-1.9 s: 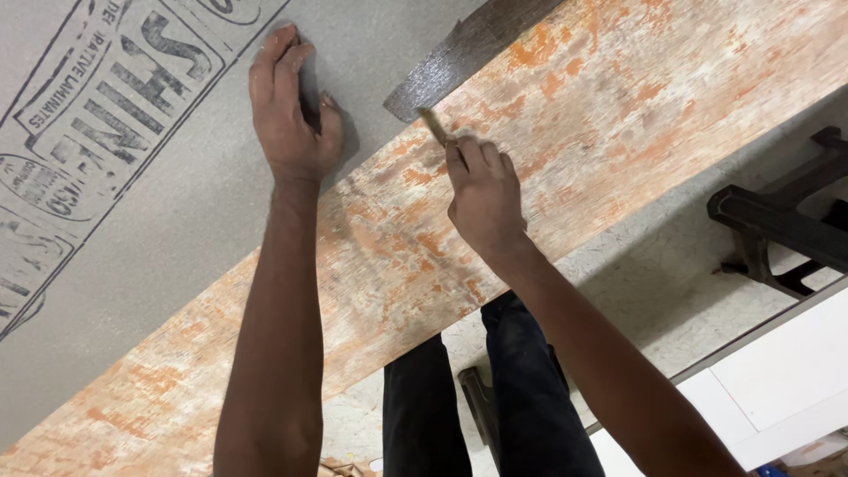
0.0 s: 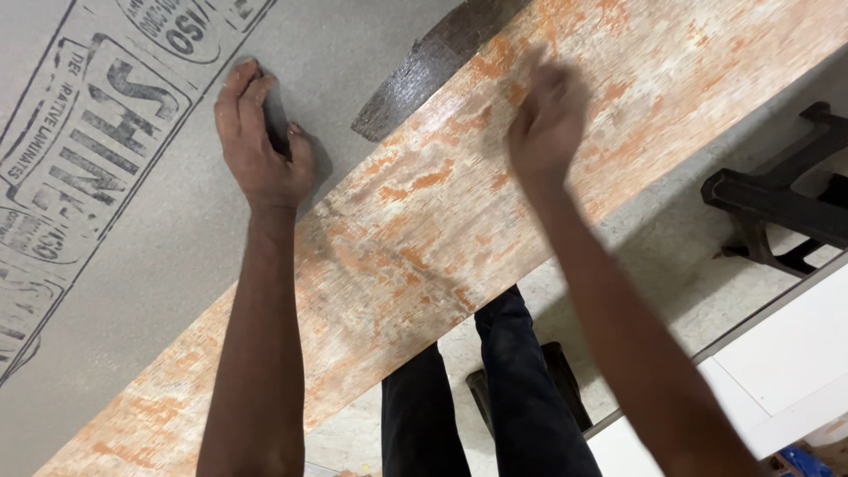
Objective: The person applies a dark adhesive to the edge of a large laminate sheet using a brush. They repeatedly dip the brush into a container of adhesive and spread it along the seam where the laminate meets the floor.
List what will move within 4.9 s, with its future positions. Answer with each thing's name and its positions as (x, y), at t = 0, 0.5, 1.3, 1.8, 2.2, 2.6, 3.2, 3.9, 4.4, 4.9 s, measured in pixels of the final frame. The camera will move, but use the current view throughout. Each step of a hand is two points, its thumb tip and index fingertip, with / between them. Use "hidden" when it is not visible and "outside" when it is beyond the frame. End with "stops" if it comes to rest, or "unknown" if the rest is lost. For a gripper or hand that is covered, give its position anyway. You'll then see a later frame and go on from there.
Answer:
flat white glue spreader stick with yellow tip: (541, 82) (431, 165) (536, 109) (427, 191) (450, 204) (590, 118) outside outside (523, 97) outside
left hand: (285, 135)/(270, 85) (288, 131)/(272, 80) (291, 130)/(276, 77) (293, 125)/(277, 72) (306, 117)/(289, 68) (312, 103)/(288, 53) (304, 102)/(272, 54) (293, 118)/(259, 73) (310, 105)/(274, 54) (310, 109)/(274, 55)
right hand: (523, 85)/(519, 77) (428, 161)/(417, 146) (527, 108)/(525, 68) (424, 209)/(410, 174) (447, 202)/(436, 177) (589, 109)/(597, 85) outside outside (514, 123)/(506, 76) outside

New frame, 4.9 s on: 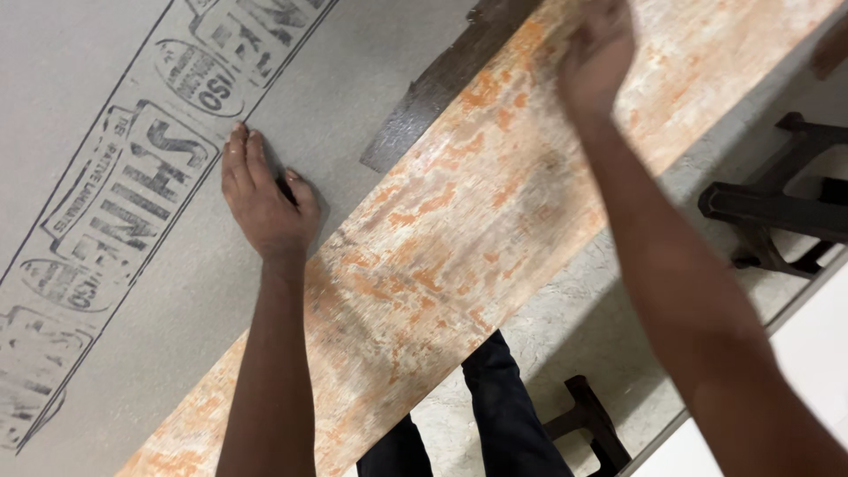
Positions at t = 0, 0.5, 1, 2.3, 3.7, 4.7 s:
flat white glue spreader stick with yellow tip: (583, 29) (427, 192) (455, 180) outside outside outside
left hand: (288, 178)/(252, 134) (299, 169)/(263, 124) (276, 144)/(266, 110) (324, 158)/(292, 117) (319, 167)/(288, 123) (320, 169)/(287, 125)
right hand: (579, 38)/(568, 22) (432, 199)/(417, 186) (463, 204)/(452, 180) outside outside outside

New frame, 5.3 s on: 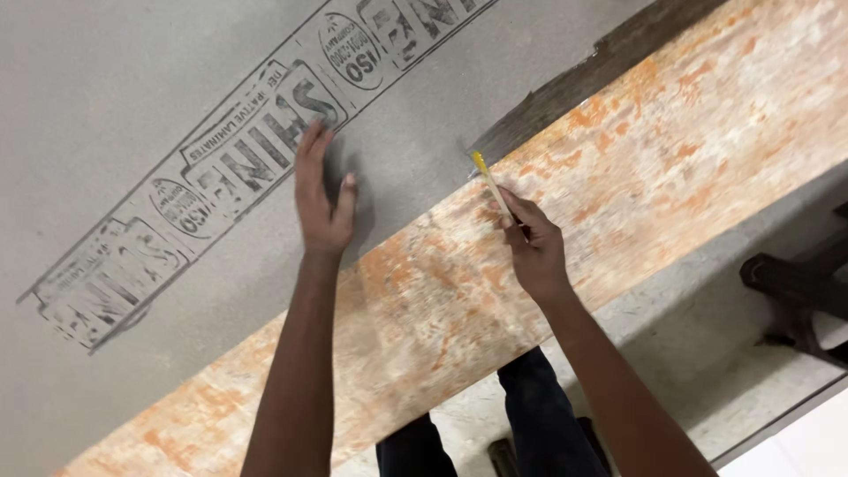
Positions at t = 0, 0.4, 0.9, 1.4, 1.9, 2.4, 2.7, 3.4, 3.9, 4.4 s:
flat white glue spreader stick with yellow tip: (501, 201) (498, 168) (499, 182) (499, 178) (492, 183) (492, 174) (491, 175) (488, 178) (482, 179) (477, 204)
left hand: (344, 182)/(328, 141) (274, 265)/(243, 236) (275, 267)/(245, 235) (299, 300)/(258, 269) (354, 275)/(324, 225) (356, 264)/(329, 217) (388, 293)/(365, 245) (293, 194)/(247, 155) (292, 223)/(258, 184) (300, 234)/(275, 194)
right hand: (507, 217)/(503, 190) (512, 213)/(500, 170) (509, 212)/(500, 179) (508, 208)/(499, 175) (501, 214)/(494, 178) (500, 213)/(494, 175) (501, 209)/(493, 175) (497, 212)/(490, 178) (496, 215)/(489, 184) (494, 229)/(483, 194)

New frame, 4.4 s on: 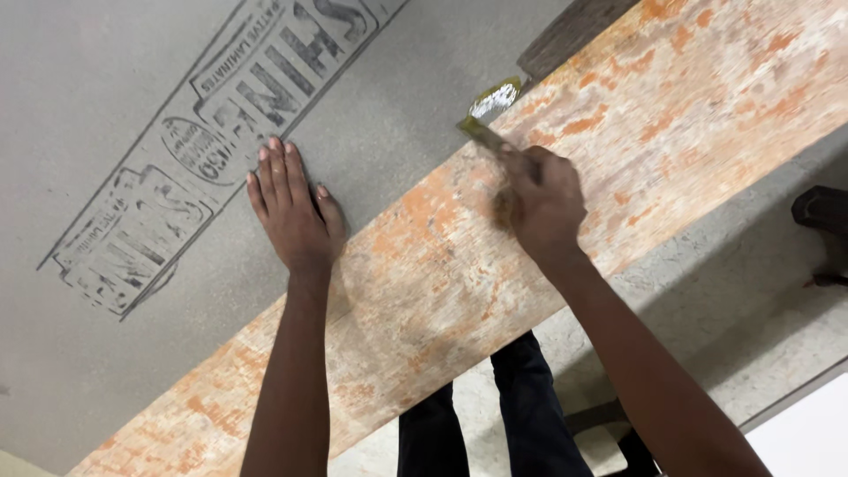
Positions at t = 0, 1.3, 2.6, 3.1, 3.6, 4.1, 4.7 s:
flat white glue spreader stick with yellow tip: (509, 154) (536, 101) (534, 148) (549, 130) (565, 119) (487, 194) (479, 159)
right hand: (527, 182)/(516, 142) (551, 116)/(533, 100) (559, 144)/(543, 126) (568, 146)/(551, 129) (579, 138)/(564, 117) (510, 214)/(489, 187) (495, 175)/(484, 164)

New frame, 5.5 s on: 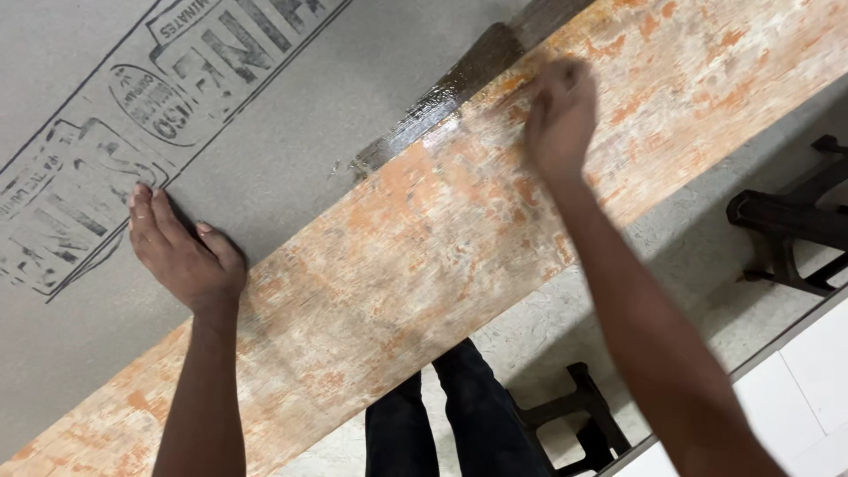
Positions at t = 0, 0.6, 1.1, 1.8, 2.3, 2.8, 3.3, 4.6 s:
flat white glue spreader stick with yellow tip: (554, 87) (395, 166) (450, 154) (611, 58) (498, 126) (548, 91) (521, 115) (500, 105)
left hand: (200, 228)/(158, 192) (207, 232)/(160, 198) (220, 206)/(176, 171) (225, 193)/(182, 158) (225, 201)/(183, 167) (229, 208)/(186, 171) stops
right hand: (550, 84)/(530, 72) (406, 180)/(396, 162) (468, 175)/(456, 157) (605, 74)/(592, 52) (509, 144)/(494, 118) (555, 117)/(542, 88) (528, 115)/(520, 102) (509, 116)/(489, 99)

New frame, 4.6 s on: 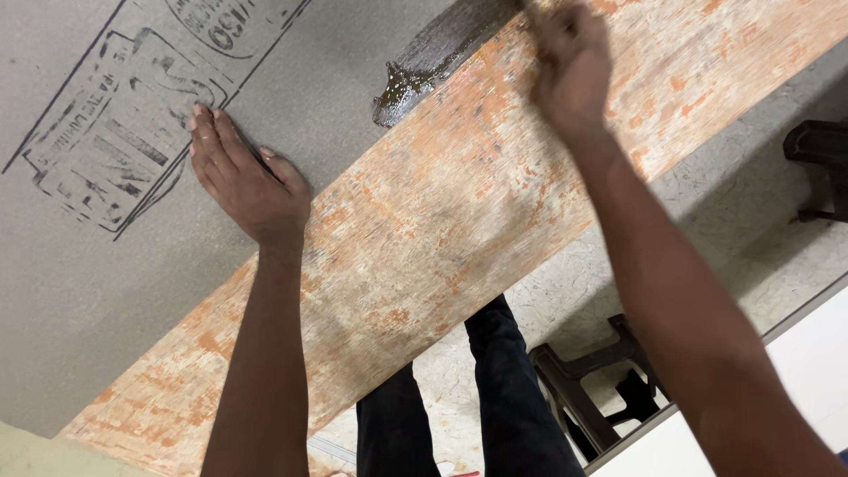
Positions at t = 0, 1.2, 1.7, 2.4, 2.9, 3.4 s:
flat white glue spreader stick with yellow tip: (545, 33) (504, 104) (556, 93) (573, 95) (557, 108) (464, 126)
left hand: (263, 154)/(215, 113) (263, 149)/(216, 109) (263, 277)/(207, 254) (267, 215)/(208, 183) (238, 218)/(184, 184) (238, 212)/(188, 176)
right hand: (554, 46)/(533, 26) (502, 121)/(493, 98) (546, 126)/(546, 103) (537, 116)/(534, 95) (569, 125)/(565, 98) (463, 140)/(456, 122)

